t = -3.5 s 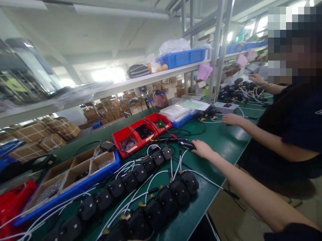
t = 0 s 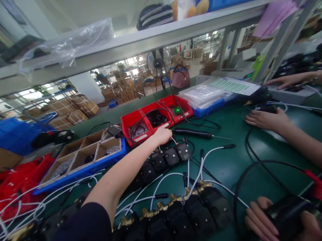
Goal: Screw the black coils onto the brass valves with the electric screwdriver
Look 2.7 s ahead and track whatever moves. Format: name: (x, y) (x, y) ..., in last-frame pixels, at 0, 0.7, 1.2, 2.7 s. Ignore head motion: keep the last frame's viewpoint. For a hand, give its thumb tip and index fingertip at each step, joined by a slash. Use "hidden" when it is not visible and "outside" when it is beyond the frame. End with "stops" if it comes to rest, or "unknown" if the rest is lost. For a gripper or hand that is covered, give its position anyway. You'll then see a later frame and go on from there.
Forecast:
black electric screwdriver: hidden hidden (281, 216) (301, 237)
left hand: (171, 140)/(170, 137) (170, 141)/(168, 138) (169, 141)/(168, 138) (220, 213)/(219, 218)

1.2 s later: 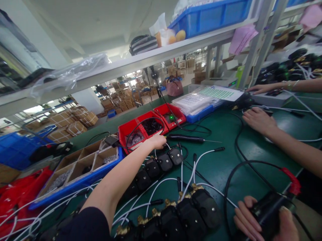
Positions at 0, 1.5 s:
black electric screwdriver: (267, 214) (278, 230)
left hand: (165, 148)/(164, 145) (208, 213)/(208, 219)
right hand: (278, 205)/(247, 208) (308, 227)/(257, 216)

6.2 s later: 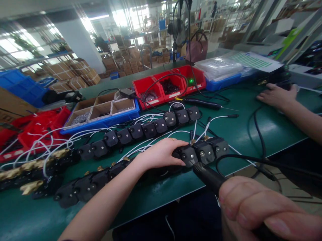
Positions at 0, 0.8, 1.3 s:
black electric screwdriver: hidden (227, 196) (201, 209)
left hand: (185, 166)/(192, 146) (186, 166)/(190, 147) (173, 171)/(177, 154)

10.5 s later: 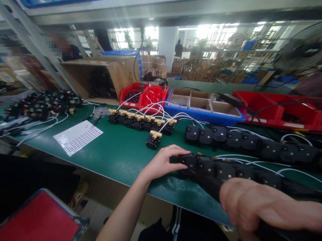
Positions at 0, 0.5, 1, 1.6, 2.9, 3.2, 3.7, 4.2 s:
black coil on brass valve: (292, 187) (292, 187) (288, 183) (285, 179) outside outside outside outside
black coil on brass valve: (269, 179) (269, 179) (269, 179) (289, 187) outside outside outside outside
black coil on brass valve: (188, 164) (191, 160) (201, 155) hidden hidden hidden hidden hidden
left hand: (187, 167)/(191, 153) (192, 166)/(196, 150) (307, 219)/outside outside outside outside outside outside

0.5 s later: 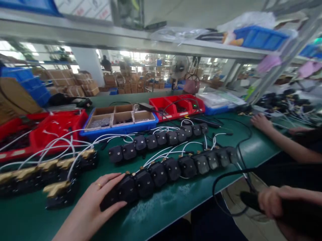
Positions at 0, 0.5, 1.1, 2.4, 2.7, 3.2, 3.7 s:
black electric screwdriver: hidden (282, 204) (253, 170) (256, 156) (256, 153) (254, 138) (276, 159)
black coil on brass valve: (232, 155) (232, 155) (241, 143) (258, 133) (254, 131) (249, 119) (252, 119)
black coil on brass valve: (223, 157) (223, 157) (231, 149) (247, 136) (242, 133) (240, 123) (242, 122)
black coil on brass valve: (212, 159) (212, 159) (223, 153) (236, 141) (234, 138) (237, 129) (240, 128)
black coil on brass valve: (202, 163) hidden hidden (226, 146) (235, 143) (241, 138) (245, 137)
black coil on brass valve: (188, 167) (187, 163) (186, 159) (215, 154) (230, 153) (237, 142) (234, 141)
black coil on brass valve: (173, 169) (173, 169) (184, 167) (220, 167) (238, 164) (246, 152) (238, 152)
black coil on brass valve: (111, 199) (114, 190) hidden hidden hidden hidden hidden
left hand: (122, 199)/(124, 176) (200, 180)/(213, 157) (216, 162)/(225, 149) (216, 160)/(215, 143) (232, 156)/(229, 142) (238, 142)/(237, 133) (235, 155)/(227, 147)

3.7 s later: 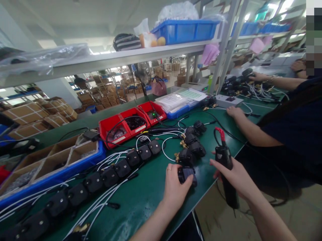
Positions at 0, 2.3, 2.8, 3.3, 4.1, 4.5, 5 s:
black electric screwdriver: (227, 175) outside outside (172, 230) (200, 163) (220, 173) (234, 200)
black coil on brass valve: outside outside outside (151, 214) (182, 153) (183, 149) (179, 135)
black coil on brass valve: outside outside outside outside (183, 164) (183, 160) (183, 142)
black coil on brass valve: outside outside outside outside (189, 178) (189, 172) (189, 150)
black coil on brass valve: hidden outside outside outside (194, 192) (193, 187) (195, 159)
left hand: (188, 177)/(182, 167) outside unknown
right hand: (209, 160)/(211, 156) outside/(123, 214) outside/(89, 238) (150, 232)/(158, 207) (184, 153)/(185, 151) (200, 163)/(203, 157) (216, 192)/(216, 184)

